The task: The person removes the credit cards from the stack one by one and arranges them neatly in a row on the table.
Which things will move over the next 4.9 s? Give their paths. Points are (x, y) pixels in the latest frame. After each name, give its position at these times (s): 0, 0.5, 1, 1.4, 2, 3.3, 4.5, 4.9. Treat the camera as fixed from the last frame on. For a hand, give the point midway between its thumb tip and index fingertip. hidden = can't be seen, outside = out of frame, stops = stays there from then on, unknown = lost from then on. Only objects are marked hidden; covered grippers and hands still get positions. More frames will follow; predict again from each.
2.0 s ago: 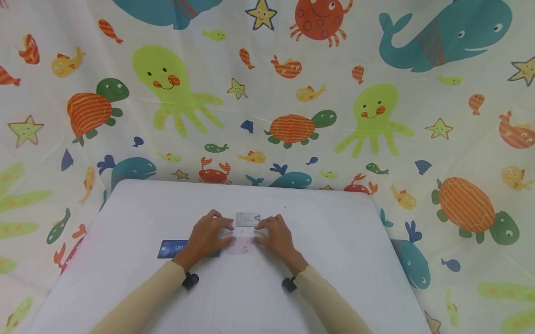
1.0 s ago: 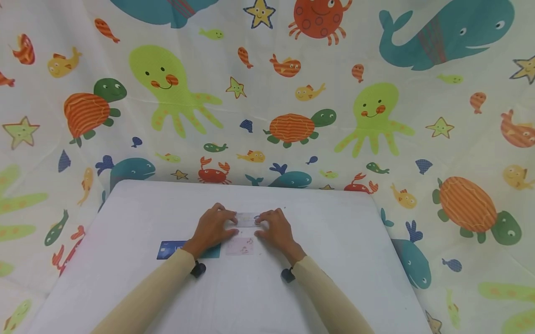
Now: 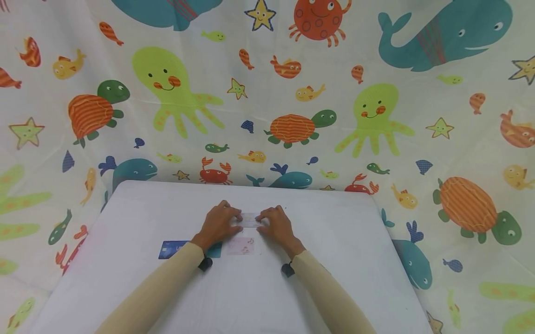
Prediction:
silver-white credit card: (248, 220) (249, 220) (248, 220) (248, 221) (249, 221) (255, 228) (264, 238) (266, 240)
left hand: (238, 223) (238, 222) (238, 222) (238, 222) (238, 222) (244, 232) (252, 241) (254, 243)
right hand: (252, 224) (252, 222) (252, 222) (251, 222) (252, 222) (259, 232) (267, 242) (270, 245)

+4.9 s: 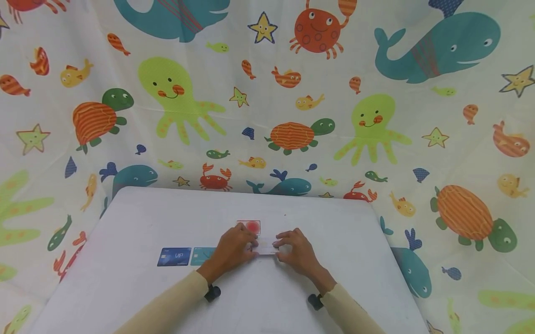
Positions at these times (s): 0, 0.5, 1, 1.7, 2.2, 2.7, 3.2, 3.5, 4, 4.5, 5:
left hand: (254, 249) (257, 251) (258, 253) (261, 255) (262, 255) (262, 255) (253, 246) (247, 241) (237, 233) stops
right hand: (270, 251) (272, 252) (272, 254) (274, 255) (275, 255) (273, 251) (267, 244) (262, 240) (257, 235) (253, 233) (250, 231)

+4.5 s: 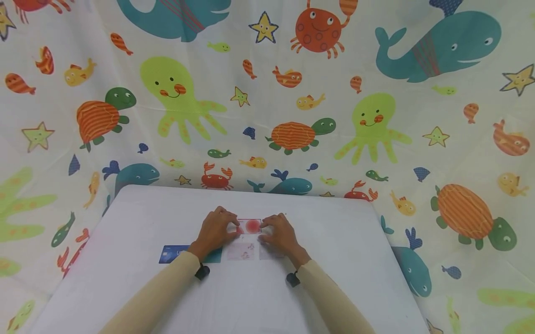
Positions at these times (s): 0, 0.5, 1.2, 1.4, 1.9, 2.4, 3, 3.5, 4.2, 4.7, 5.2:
white card with red circle: (249, 226) (249, 226) (249, 226) (250, 226) (250, 226) (249, 226) (251, 226) (254, 227) (262, 229) (267, 233) (271, 234)
left hand: (235, 229) (236, 229) (236, 227) (236, 227) (237, 227) (236, 229) (239, 230) (242, 231) (249, 233) (254, 235) (259, 235)
right hand: (253, 232) (250, 229) (249, 228) (249, 228) (250, 228) (249, 228) (252, 228) (256, 230) (264, 234) (268, 238) (273, 238)

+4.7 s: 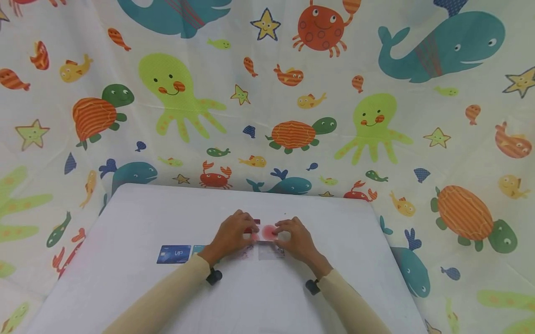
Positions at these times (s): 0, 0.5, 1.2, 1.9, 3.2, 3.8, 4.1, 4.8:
white card with red circle: (267, 233) (270, 234) (278, 239) (284, 244) (292, 248) (295, 250) (297, 251) (300, 253)
left hand: (254, 235) (258, 235) (266, 240) (273, 245) (282, 251) (284, 252) (286, 253) (290, 254)
right hand: (268, 238) (273, 238) (280, 244) (287, 248) (295, 254) (298, 256) (300, 256) (304, 257)

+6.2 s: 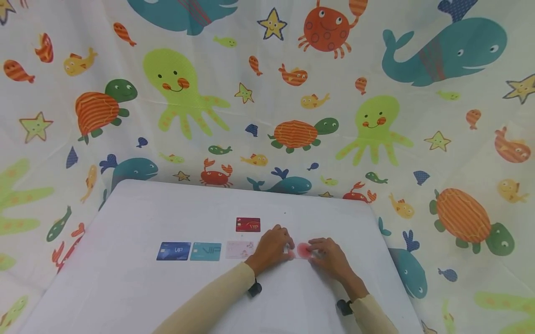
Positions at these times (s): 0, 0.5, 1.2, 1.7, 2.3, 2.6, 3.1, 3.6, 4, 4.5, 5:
left hand: (291, 251) (288, 249) (275, 241) (264, 238) (253, 235) (249, 234) (242, 232) (239, 229) stops
right hand: (303, 254) (297, 249) (288, 243) (281, 240) (275, 238) (272, 237) (266, 234) (263, 233) (260, 232) (257, 230) (253, 229)

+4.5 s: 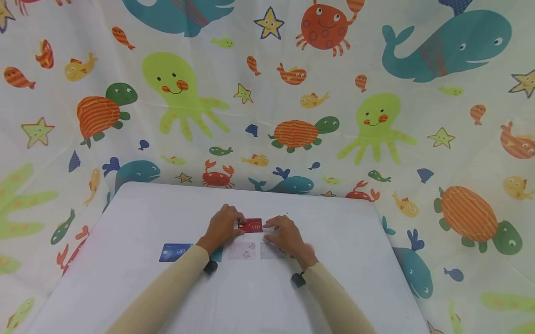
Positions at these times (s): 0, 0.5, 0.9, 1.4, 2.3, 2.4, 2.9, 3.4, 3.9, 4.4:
dark red VIP card: (251, 225) (250, 224) (248, 223) (247, 224) (252, 225) (252, 225) (258, 226) (262, 228) (267, 232) (274, 235)
left hand: (241, 227) (241, 228) (241, 228) (240, 230) (241, 230) (242, 230) (246, 229) (251, 231) (257, 235) (263, 238)
right hand: (259, 231) (254, 229) (252, 228) (252, 228) (256, 229) (257, 230) (260, 230) (265, 232) (271, 236) (278, 240)

